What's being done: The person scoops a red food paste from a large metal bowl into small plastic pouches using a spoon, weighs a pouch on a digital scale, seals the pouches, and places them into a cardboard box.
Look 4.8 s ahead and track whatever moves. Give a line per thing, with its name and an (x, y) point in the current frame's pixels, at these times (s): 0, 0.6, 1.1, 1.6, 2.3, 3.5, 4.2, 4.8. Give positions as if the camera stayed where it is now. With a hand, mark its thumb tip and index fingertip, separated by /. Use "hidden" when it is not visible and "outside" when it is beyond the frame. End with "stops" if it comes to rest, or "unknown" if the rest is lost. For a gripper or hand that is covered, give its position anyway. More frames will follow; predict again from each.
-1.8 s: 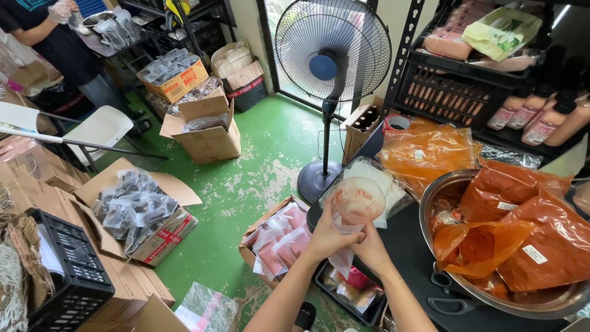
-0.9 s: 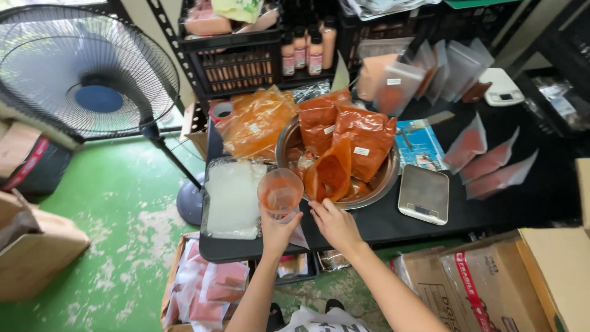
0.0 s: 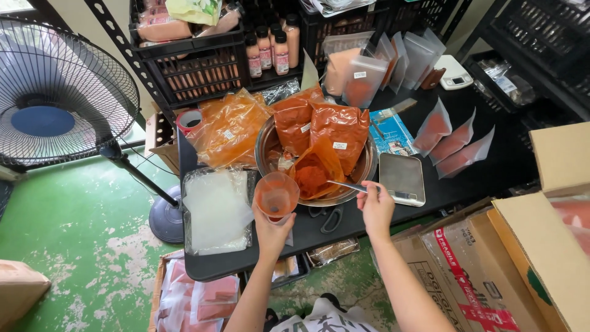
translucent plastic funnel: (277, 196) (290, 190) (290, 200) (288, 201) (285, 199) (288, 194) (289, 197) (286, 199)
metal spoon: (339, 184) (352, 169) (320, 205) (313, 221) (332, 178) (347, 174) (315, 213) (343, 173)
left hand: (293, 213)/(255, 189) (313, 209)/(272, 180) (311, 212)/(268, 184) (307, 215)/(272, 191) (303, 214)/(265, 187) (305, 213)/(265, 186) (306, 216)/(268, 189) (304, 211)/(265, 186)
right hand: (371, 186)/(361, 185) (396, 167)/(384, 166) (348, 218)/(337, 212) (339, 238)/(331, 227) (338, 182)/(335, 178) (391, 176)/(381, 172) (341, 228)/(332, 219) (371, 181)/(363, 177)

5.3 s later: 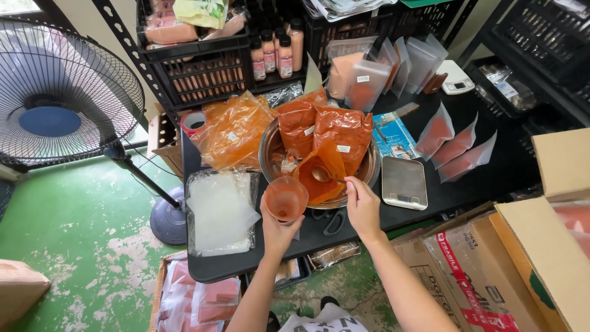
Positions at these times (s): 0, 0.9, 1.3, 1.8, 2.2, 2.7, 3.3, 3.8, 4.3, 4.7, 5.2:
translucent plastic funnel: (286, 199) (367, 183) (429, 142) (433, 136) (438, 119) (418, 108) (306, 119) (313, 119) (354, 111) (437, 111) (441, 126)
metal spoon: (334, 180) (453, 197) (492, 176) (490, 169) (498, 168) (466, 175) (330, 177) (339, 182) (370, 184) (452, 186) (485, 136)
small frosted plastic pouch: (294, 233) (369, 229) (419, 180) (421, 168) (417, 157) stops
left hand: (302, 216)/(263, 188) (389, 217)/(363, 177) (434, 165)/(420, 133) (437, 158)/(412, 114) (445, 142)/(413, 95) (427, 134)/(387, 86) (324, 140)/(268, 104) (327, 141)/(277, 103) (362, 132)/(325, 84) (433, 135)/(426, 82) (436, 147)/(435, 97)
right hand: (349, 182)/(344, 179) (504, 232)/(497, 223) (527, 202)/(525, 194) (524, 195)/(520, 187) (536, 198)/(534, 189) (532, 200)/(519, 193) (334, 187)/(330, 181) (374, 190)/(363, 187) (417, 189)/(406, 186) (529, 200)/(517, 196) (534, 149)/(521, 144)

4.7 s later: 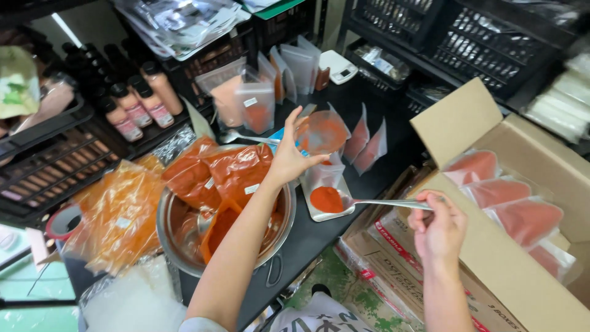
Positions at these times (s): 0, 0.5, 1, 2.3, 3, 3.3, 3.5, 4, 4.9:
translucent plastic funnel: (321, 133) (334, 141) (333, 143) (335, 142) (325, 136) (247, 133) (211, 157) (204, 177) (294, 139)
metal spoon: (364, 202) (372, 145) (369, 144) (364, 150) (379, 141) (304, 207) (254, 232) (245, 245) (333, 205)
left hand: (327, 158)/(299, 107) (337, 163)/(317, 114) (335, 166)/(315, 117) (337, 164)/(318, 115) (333, 158)/(304, 110) (262, 161)/(208, 112) (230, 185)/(165, 143) (224, 204)/(159, 163) (305, 170)/(264, 120)
right hand: (431, 194)/(420, 194) (417, 146)/(405, 144) (413, 146)/(399, 144) (392, 158)/(380, 156) (441, 152)/(426, 150) (356, 187)/(343, 188) (268, 232)/(261, 230) (276, 236)/(266, 238) (391, 188)/(380, 188)

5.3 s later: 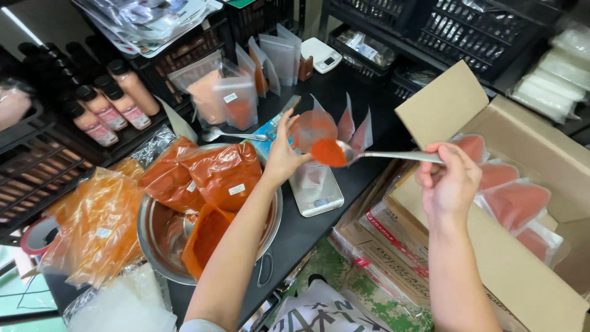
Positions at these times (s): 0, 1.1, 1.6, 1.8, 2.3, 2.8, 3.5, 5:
metal spoon: (372, 154) (356, 139) (355, 141) (350, 147) (354, 142) stops
right hand: (442, 146)/(429, 146) (398, 140)/(384, 139) (398, 144)/(384, 143) (390, 148)/(376, 148) (398, 147)/(384, 146) stops

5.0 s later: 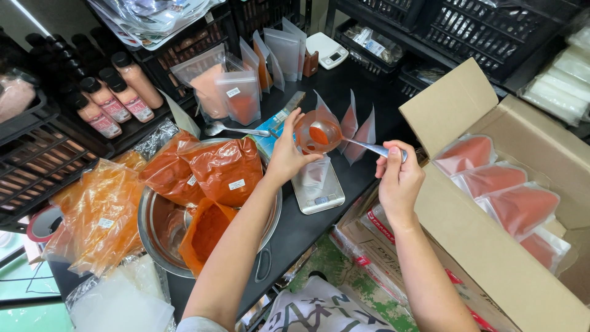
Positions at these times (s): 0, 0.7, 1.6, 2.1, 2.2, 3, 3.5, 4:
translucent plastic funnel: (318, 132) (316, 133) (318, 135) (282, 126) (240, 129) (156, 190) (208, 155) (308, 126)
metal spoon: (352, 141) (353, 140) (341, 152) (358, 152) (330, 181) (223, 241) (273, 211) (374, 152)
left hand: (322, 157)/(297, 107) (319, 157)/(295, 107) (322, 159)/(299, 111) (293, 154)/(254, 106) (258, 156)/(206, 113) (184, 215)/(106, 186) (228, 185)/(164, 141) (315, 151)/(285, 105)
right hand: (398, 148)/(384, 146) (399, 147)/(385, 146) (357, 161)/(348, 157) (434, 151)/(421, 154) (395, 163)/(384, 166) (252, 223)/(243, 227) (324, 189)/(313, 191) (447, 144)/(435, 146)

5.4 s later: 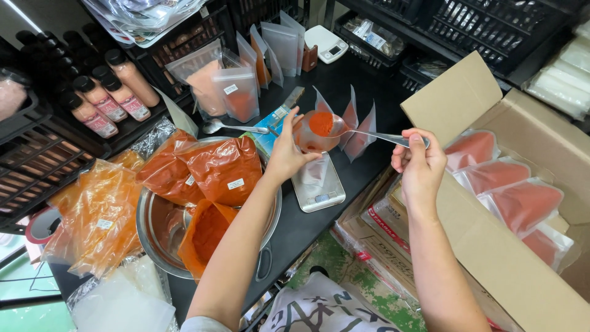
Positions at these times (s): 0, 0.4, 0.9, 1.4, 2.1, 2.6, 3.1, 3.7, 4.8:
metal spoon: (360, 132) (358, 131) (357, 134) (348, 141) (354, 135) stops
right hand: (416, 136)/(405, 133) (410, 135)/(397, 134) (404, 139)/(391, 136) (396, 140)/(383, 139) (407, 139)/(395, 135) stops

